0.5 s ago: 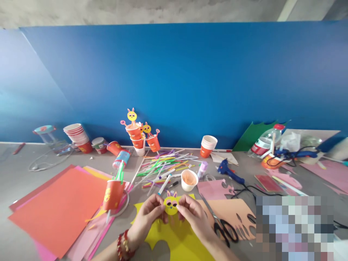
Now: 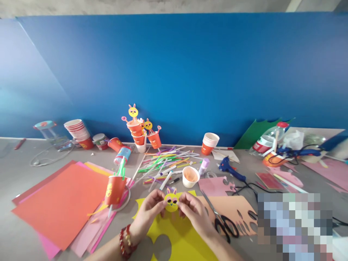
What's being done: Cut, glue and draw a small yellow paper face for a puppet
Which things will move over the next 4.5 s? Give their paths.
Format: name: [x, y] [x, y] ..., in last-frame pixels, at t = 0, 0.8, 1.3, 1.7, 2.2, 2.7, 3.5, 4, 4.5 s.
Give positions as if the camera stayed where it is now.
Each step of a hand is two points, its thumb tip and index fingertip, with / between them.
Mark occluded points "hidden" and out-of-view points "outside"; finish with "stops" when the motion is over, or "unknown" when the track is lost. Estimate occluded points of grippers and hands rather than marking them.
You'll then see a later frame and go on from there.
small yellow paper bunny face: [171, 202] [169, 206] [169, 207] [169, 207] [169, 209] [169, 206] [169, 204] [173, 200] [173, 200]
left hand: [168, 199]/[166, 200] [167, 198]/[165, 201] [166, 198]/[164, 202] [167, 199]/[164, 201] [169, 201]/[166, 204] [169, 201]/[167, 201] [164, 195]/[163, 198] [162, 191]/[160, 197] [167, 198]/[164, 204]
right hand: [177, 200]/[181, 207] [175, 206]/[179, 213] [175, 206]/[179, 213] [175, 206]/[179, 214] [174, 208]/[177, 215] [174, 206]/[178, 214] [175, 205]/[179, 211] [178, 199]/[182, 207] [179, 199]/[182, 206]

